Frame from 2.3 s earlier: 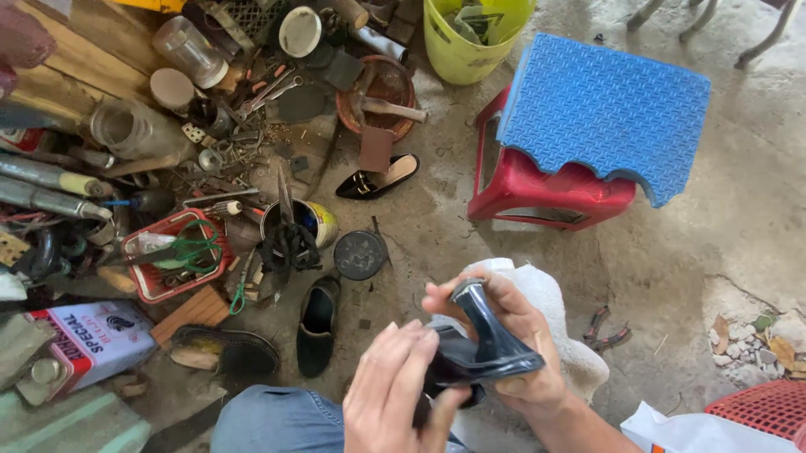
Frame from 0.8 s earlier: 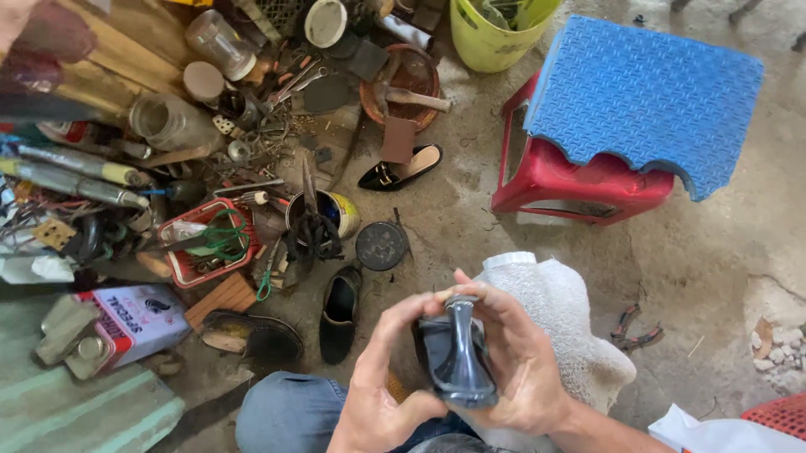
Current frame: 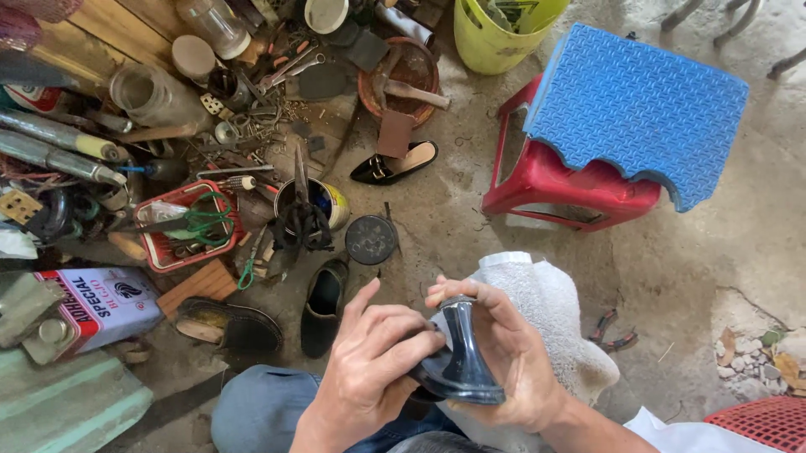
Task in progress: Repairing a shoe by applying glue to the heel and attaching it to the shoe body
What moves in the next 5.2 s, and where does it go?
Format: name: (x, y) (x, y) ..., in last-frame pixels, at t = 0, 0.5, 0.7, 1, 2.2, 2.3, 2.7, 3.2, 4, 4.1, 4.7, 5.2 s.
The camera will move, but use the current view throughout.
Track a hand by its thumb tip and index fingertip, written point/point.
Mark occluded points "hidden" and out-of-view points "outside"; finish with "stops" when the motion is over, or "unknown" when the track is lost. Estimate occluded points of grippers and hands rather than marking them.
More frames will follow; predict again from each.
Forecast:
black patent high-heeled mule: (453, 365) (444, 336) (418, 352) (391, 338) (331, 306) (328, 306) (349, 301) (361, 286) stops
left hand: (422, 365)/(441, 336) (375, 367)/(399, 350) (381, 370)/(400, 374) (386, 385)/(418, 340) (431, 365)/(337, 317) (432, 361)/(337, 317) (443, 358)/(366, 315) (451, 358)/(372, 308) (397, 355)/(394, 341) (398, 353)/(399, 336) stops
right hand: (455, 407)/(452, 291) (431, 390)/(459, 293) (415, 420)/(432, 316) (414, 413)/(437, 341) (416, 363)/(425, 286) (415, 357)/(425, 280) (421, 347)/(432, 278) (431, 350)/(444, 274) (416, 365)/(438, 281) (414, 366)/(438, 281) (422, 368)/(436, 283) (415, 364)/(434, 281)

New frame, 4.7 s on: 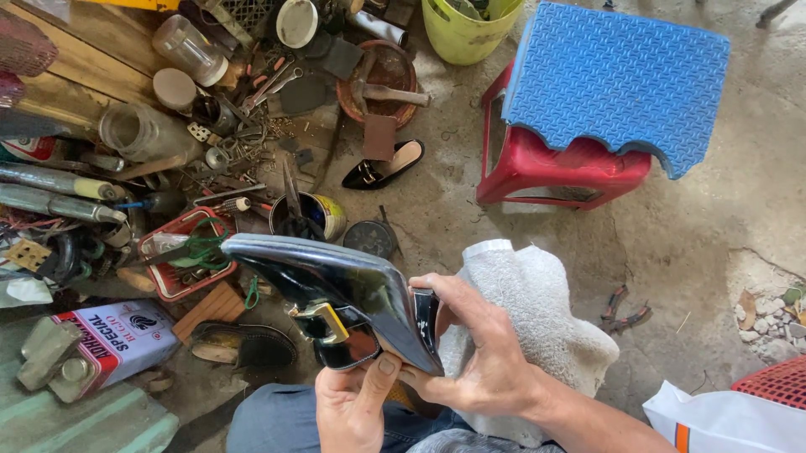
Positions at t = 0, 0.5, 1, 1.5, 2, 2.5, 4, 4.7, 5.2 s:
black patent high-heeled mule: (341, 296) (340, 293) (343, 292) (344, 292) (343, 295) (343, 294) (339, 289) (329, 302) (363, 325)
left hand: (392, 355)/(395, 336) (389, 355)/(392, 340) (391, 355)/(393, 331) (392, 356)/(391, 334) (392, 355)/(392, 338) (390, 356)/(387, 338) (394, 357)/(386, 339) (418, 352)/(380, 317) (343, 340)/(401, 330)
right hand: (412, 370)/(415, 284) (405, 367)/(413, 283) (408, 369)/(413, 283) (417, 371)/(417, 283) (410, 369)/(415, 285) (403, 369)/(413, 284) (408, 360)/(421, 277) (400, 360)/(417, 289) (390, 371)/(399, 288)

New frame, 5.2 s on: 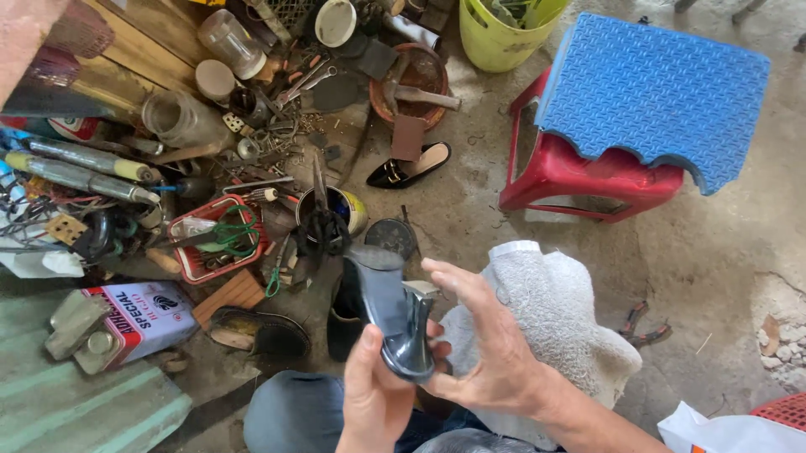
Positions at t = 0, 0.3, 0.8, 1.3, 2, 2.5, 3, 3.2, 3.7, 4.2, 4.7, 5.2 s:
black patent high-heeled mule: (392, 312) (426, 329) (438, 340) (380, 347) (480, 349) (500, 315) (433, 322) (434, 324) (425, 325) (401, 316) (394, 322) (394, 313)
left hand: (370, 326)/(425, 321) (388, 343)/(406, 370) (454, 379)/(404, 328) (352, 409)/(344, 353) (477, 371)/(439, 322) (479, 357)/(452, 298) (451, 333)/(405, 309) (453, 332)/(405, 310) (433, 345)/(396, 315) (396, 338)/(370, 313) (386, 350)/(359, 322) (400, 343)/(364, 315)
right hand: (417, 358)/(433, 275) (427, 374)/(446, 281) (449, 393)/(428, 278) (360, 395)/(363, 287) (534, 348)/(481, 277) (493, 355)/(491, 261) (423, 349)/(418, 276) (416, 359)/(416, 278) (411, 350)/(413, 276) (386, 345)/(403, 267) (383, 348)/(389, 271) (383, 336)/(390, 265)

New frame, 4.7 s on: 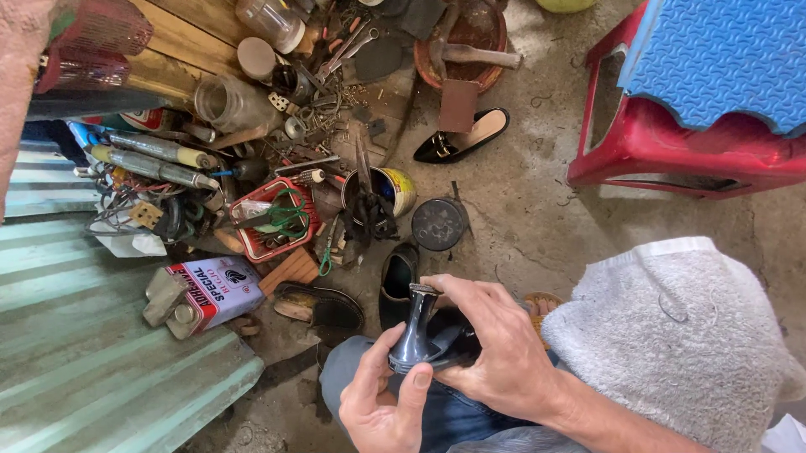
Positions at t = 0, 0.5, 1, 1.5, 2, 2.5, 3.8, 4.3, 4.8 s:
black patent high-heeled mule: (435, 336) (433, 330) (440, 336) (439, 344) (434, 361) (432, 431) (529, 413) (531, 420) (533, 422)
small white glue bottle with nozzle: hidden hidden hidden hidden outside outside (423, 437) (429, 444) (437, 434)
left hand: (425, 365)/(398, 330) (438, 364)/(402, 327) (448, 370)/(412, 327) (437, 398)/(404, 337) outside outside (435, 444)/(407, 408) (443, 446)/(413, 411) (450, 442)/(419, 407)
right hand: (422, 363)/(429, 282) (420, 356)/(429, 277) (423, 367)/(433, 280) (412, 379)/(420, 284) (418, 390)/(421, 281) outside/(411, 315) outside/(502, 300) outside/(508, 304) outside/(519, 302)

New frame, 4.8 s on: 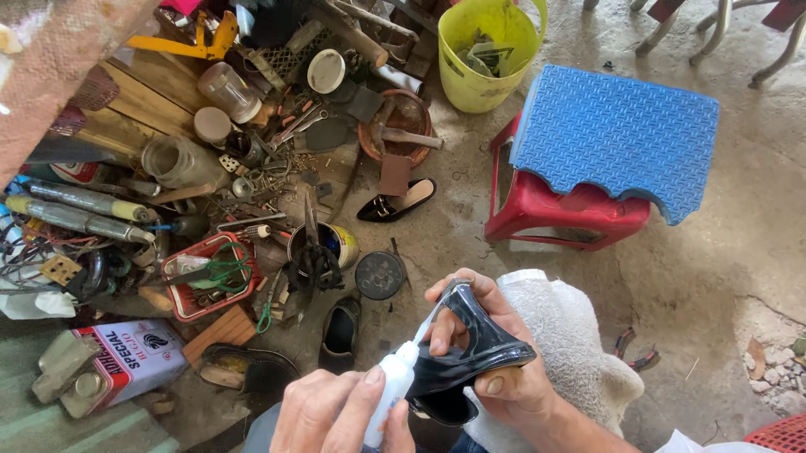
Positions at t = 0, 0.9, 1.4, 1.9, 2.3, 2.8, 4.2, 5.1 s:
black patent high-heeled mule: (462, 361) (461, 360) (460, 360) (422, 392) (505, 389) (559, 383) (566, 391) (558, 386)
small white glue bottle with nozzle: (392, 385) (395, 385) (391, 389) (285, 442) (377, 415) (441, 362) (490, 355) (478, 351)
left hand: (402, 402)/(376, 374) (403, 404)/(379, 379) (400, 405)/(378, 381) outside/(258, 444) (363, 418)/(369, 411) (443, 383)/(439, 357) (489, 375)/(498, 358) (484, 369)/(492, 355)
right hand: (486, 389)/(449, 284) (484, 390)/(445, 286) (483, 389)/(443, 287) (404, 425)/(393, 323) (501, 428)/(478, 320) (537, 421)/(530, 318) (541, 429)/(539, 271) (534, 423)/(542, 271)

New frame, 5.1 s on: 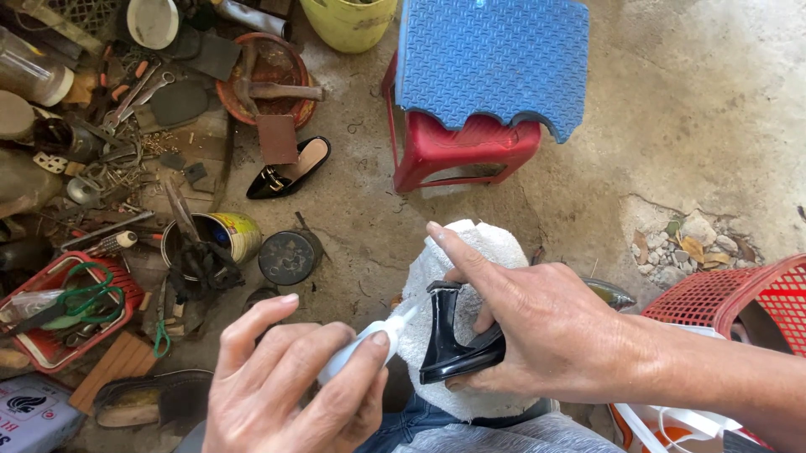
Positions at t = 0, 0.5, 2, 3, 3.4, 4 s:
black patent high-heeled mule: (469, 346) (466, 337) (296, 313) (259, 349) stops
small white glue bottle with nozzle: (361, 351) (216, 381) hidden hidden hidden hidden
left hand: (377, 364)/(383, 346) (211, 405)/(172, 366) (261, 373)/(204, 334) (256, 383)/(234, 348) (254, 380)/(232, 348) (257, 376)/(235, 346)
right hand: (453, 388)/(435, 227) (445, 384)/(418, 253) (262, 349)/(284, 250) (269, 375)/(256, 290) stops

